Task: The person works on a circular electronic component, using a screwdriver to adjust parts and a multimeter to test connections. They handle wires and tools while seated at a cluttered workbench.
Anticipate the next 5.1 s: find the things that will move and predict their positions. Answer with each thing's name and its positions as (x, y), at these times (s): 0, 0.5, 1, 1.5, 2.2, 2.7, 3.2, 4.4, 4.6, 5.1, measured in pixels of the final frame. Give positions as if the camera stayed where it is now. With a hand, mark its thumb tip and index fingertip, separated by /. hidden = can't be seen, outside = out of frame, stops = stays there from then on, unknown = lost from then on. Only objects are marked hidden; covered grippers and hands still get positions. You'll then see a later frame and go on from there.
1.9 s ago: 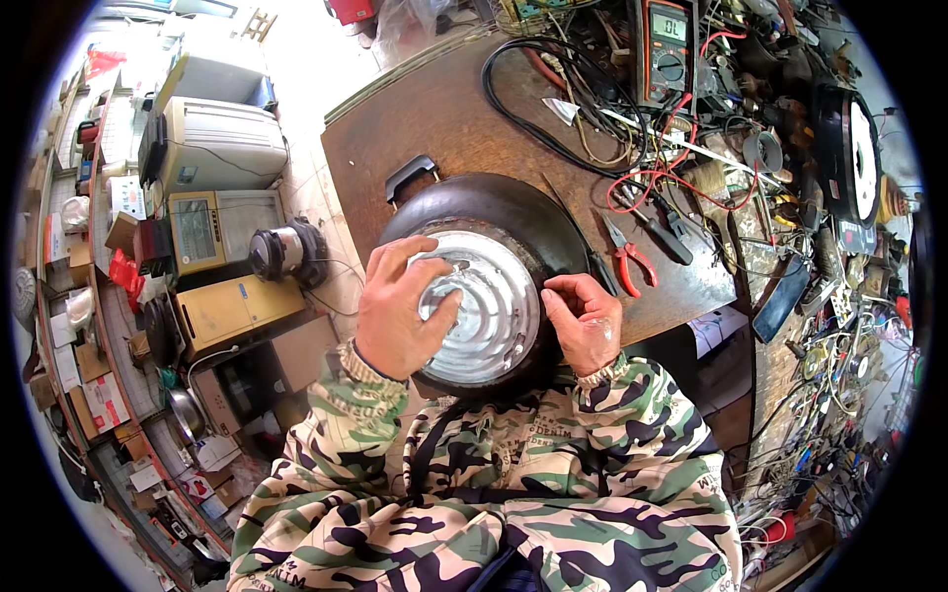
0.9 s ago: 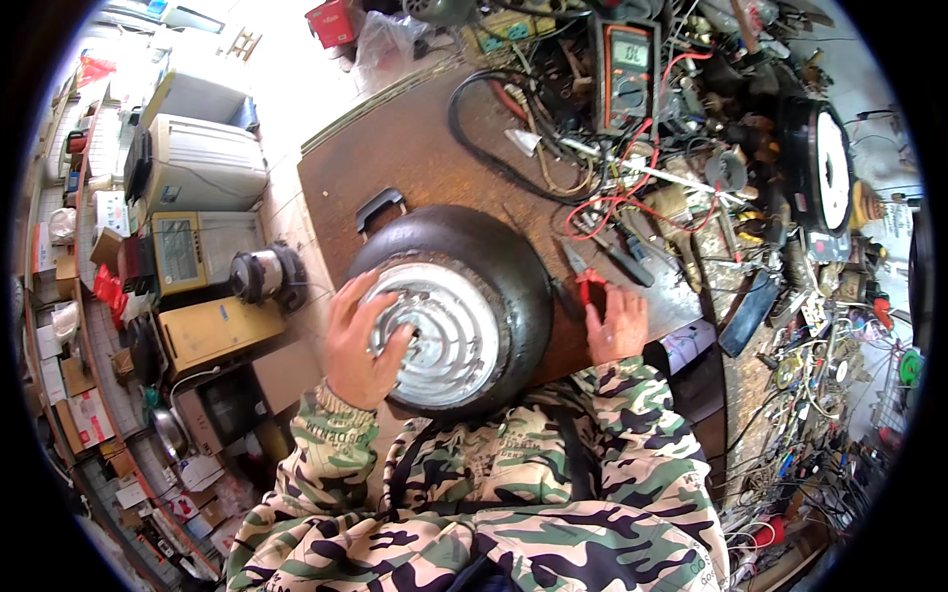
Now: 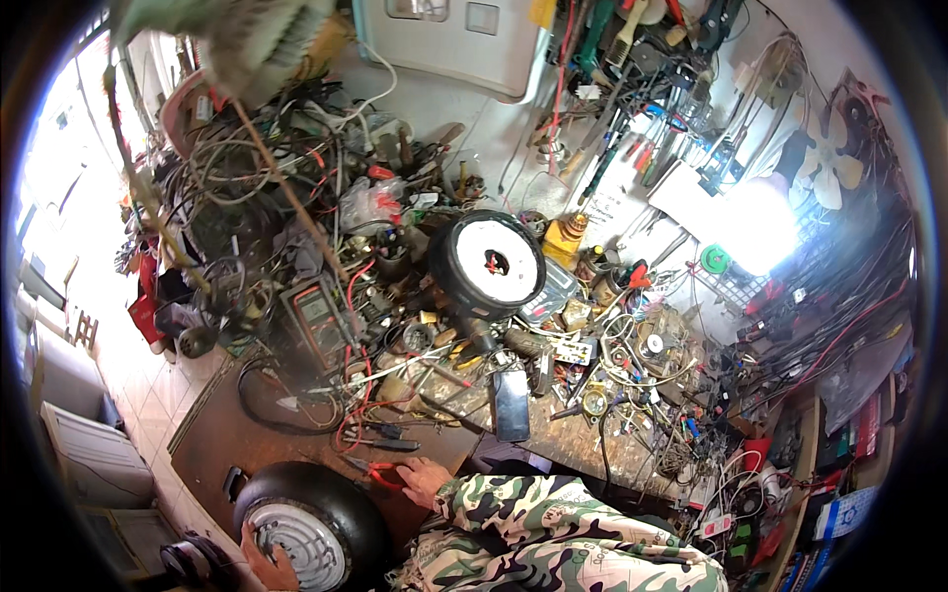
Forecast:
black electric pan with silver heating plate: (308, 533) (306, 521) (301, 516) (295, 536) (299, 544) (295, 536) (303, 535) (305, 538) (308, 540) (296, 549)
black smartphone: (510, 404) (510, 404) (510, 404) (510, 404) (504, 397) (517, 407) (626, 390) hidden hidden hidden
gray desktop calculator: (550, 293) (550, 293) (550, 293) (550, 293) (550, 293) (550, 293) (550, 293) (570, 289) (595, 291) (380, 487)
left hand: (276, 543)/(251, 522) (259, 523)/(237, 504) (248, 505)/(229, 488) (242, 523)/(227, 508) (244, 552)/(233, 538) (241, 545)/(231, 531) (248, 547)/(237, 533) (251, 554)/(238, 538) (253, 555)/(240, 540) outside/(268, 580)
right hand: (407, 489)/(400, 468) (484, 429)/(483, 416) (564, 357)/(566, 349) (537, 348)/(539, 338) (493, 425)/(524, 382) (508, 437)/(539, 389) (612, 415)/(642, 389) (596, 289)/(598, 294) (628, 292)/(631, 284) (427, 437)/(414, 432)

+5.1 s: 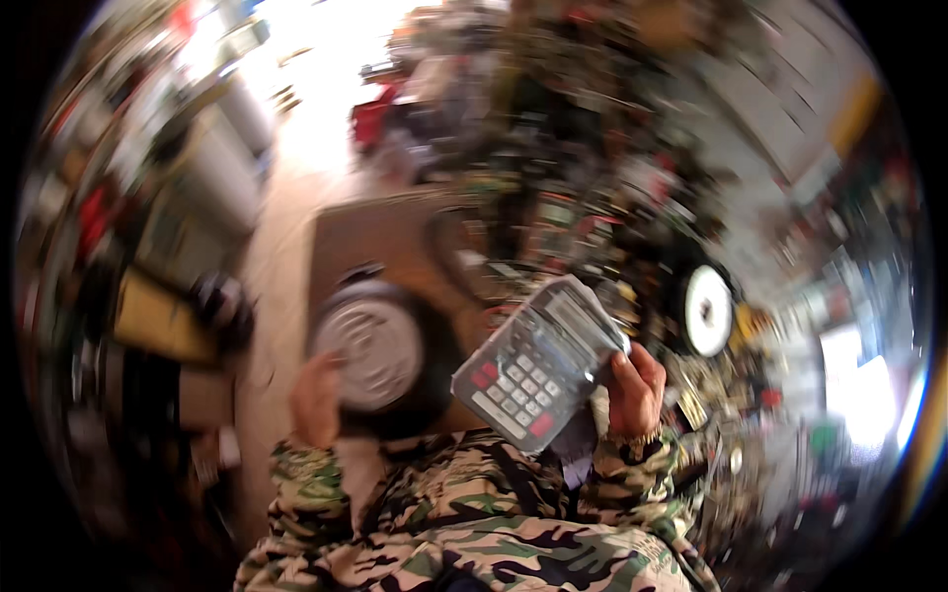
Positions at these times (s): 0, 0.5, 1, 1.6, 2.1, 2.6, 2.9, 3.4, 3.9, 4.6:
gray desktop calculator: (538, 364) (297, 489) (309, 588) outside hidden hidden hidden hidden hidden hidden
left hand: (331, 376)/(330, 353) (283, 538)/(286, 512) outside outside outside (320, 581)/(315, 575) (338, 518)/(340, 510) (327, 417)/(322, 401) (357, 367)/(338, 344) (370, 364)/(351, 347)
right hand: (617, 356)/(605, 347) (265, 450)/(265, 450) (254, 565)/(263, 568) (292, 579)/(298, 577) (301, 556)/(312, 552) (290, 520)/(294, 514) (326, 493)/(326, 486) (444, 457)/(445, 449) (540, 395)/(537, 389) (502, 293)/(505, 283)

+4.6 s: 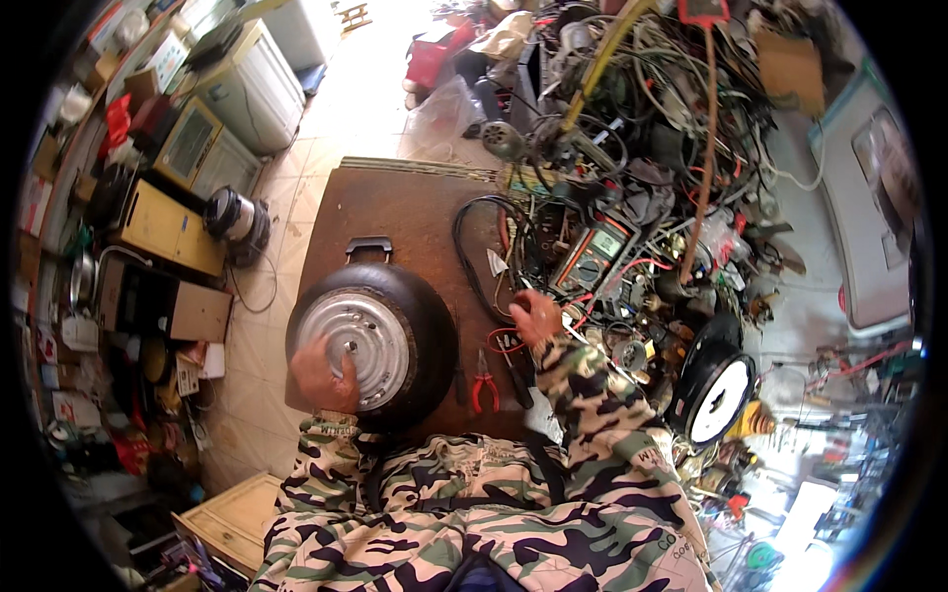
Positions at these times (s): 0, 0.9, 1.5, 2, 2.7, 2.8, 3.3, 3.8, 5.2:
left hand: (343, 355)/(325, 334) (289, 360)/(282, 341) (298, 359)/(301, 346) (301, 357)/(304, 345) (311, 361)/(308, 344) (314, 362)/(308, 344) (314, 366)/(307, 343) (331, 341)/(330, 327) (320, 318)/(325, 302)
right hand: (510, 307)/(518, 295) (510, 283)/(522, 278) (505, 279)/(507, 275) (486, 419)/(492, 417) (463, 440)/(477, 418) (465, 439)/(479, 417) (465, 438)/(480, 415) (460, 436)/(479, 416) (523, 468)/(534, 466)

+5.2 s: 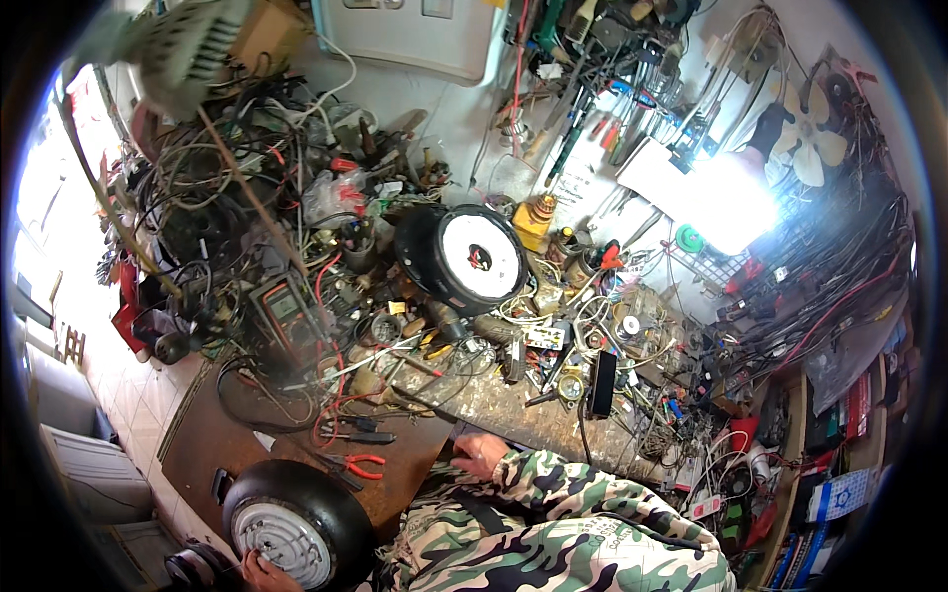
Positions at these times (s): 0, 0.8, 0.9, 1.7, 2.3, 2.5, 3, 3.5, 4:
left hand: (260, 557)/(250, 547) (243, 531)/(235, 525) (243, 530)/(235, 525) (241, 528)/(234, 525) (235, 514)/(227, 510) (240, 480)/(228, 471) (424, 441)/(411, 443) (400, 434)/(406, 450) (396, 432)/(408, 449)
right hand: (455, 463)/(460, 453) (555, 322)/(561, 323) (559, 316)/(564, 316) (575, 248)/(580, 244) (573, 282)/(576, 285) (487, 355)/(492, 357) (435, 406)/(428, 407) (498, 363)/(495, 366) (483, 373)/(481, 377)

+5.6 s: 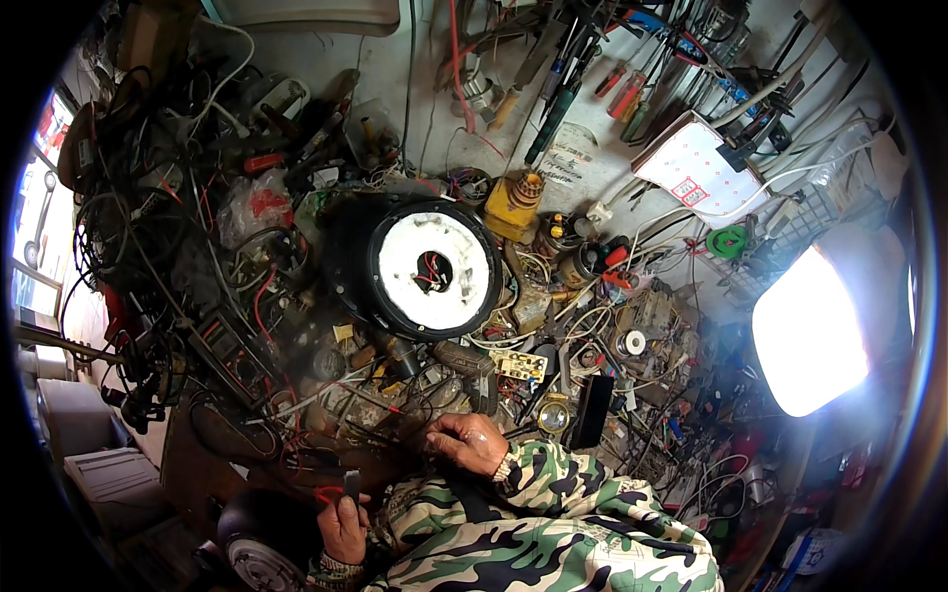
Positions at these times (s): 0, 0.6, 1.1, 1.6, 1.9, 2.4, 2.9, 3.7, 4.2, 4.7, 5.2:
flat gray steel chisel: (351, 487) (352, 491) (358, 494) (328, 506) (323, 541) (316, 556) outside outside (245, 585) stops
hammer with dark wooden handle: hidden hidden hidden hidden hidden (342, 121) (346, 508) (352, 550) (361, 522) (386, 532) (367, 544)
left hand: (344, 496)/(365, 501) (344, 501)/(365, 503) (343, 500)/(366, 498) (326, 524)/(343, 522) (322, 554)/(343, 547) (324, 566)/(331, 558) outside outside (242, 584)/(238, 578) (248, 576)/(249, 571) (251, 577)/(250, 572)
right hand: (432, 436)/(432, 432) (443, 447)/(442, 441) (445, 406)/(446, 399) (359, 195)/(357, 185) (361, 112)/(366, 103) (365, 117)/(362, 97) (354, 492)/(323, 474) (366, 559)/(355, 546) (364, 533)/(360, 523) (368, 533)/(362, 524) (353, 548)/(359, 543)

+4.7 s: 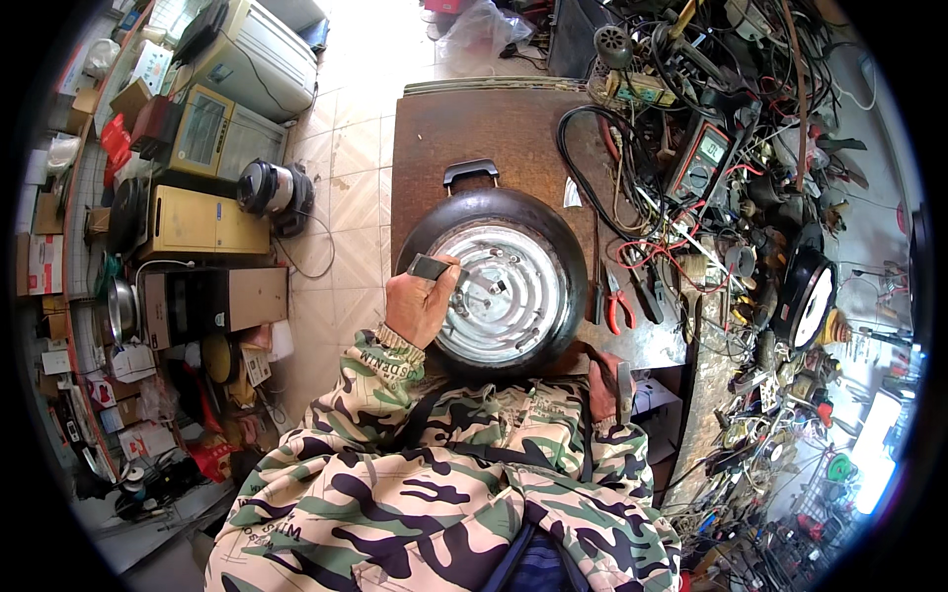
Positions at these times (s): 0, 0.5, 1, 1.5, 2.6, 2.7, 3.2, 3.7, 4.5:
flat gray steel chisel: (434, 269) (438, 274) (431, 284) (426, 292) (421, 288) (423, 290) (418, 298) (423, 303) (427, 304)
hammer with dark wooden handle: (613, 382) (608, 377) (424, 354) (417, 355) (424, 354) (418, 359) stops
left hand: (453, 269)/(454, 264) (455, 274)/(456, 267) (450, 281)/(450, 271) (447, 285)/(447, 275) (443, 280)/(442, 272) (444, 284)/(444, 274) (436, 292)/(438, 278) (442, 292)/(444, 281) (448, 290)/(448, 277)
right hand: (593, 364)/(599, 354) (586, 365)/(594, 367) (457, 400)/(478, 383) (467, 392)/(477, 368) (471, 394)/(481, 364) (470, 395)/(479, 364) (474, 401)/(481, 366) (475, 401)/(483, 367) (471, 405)/(471, 374)

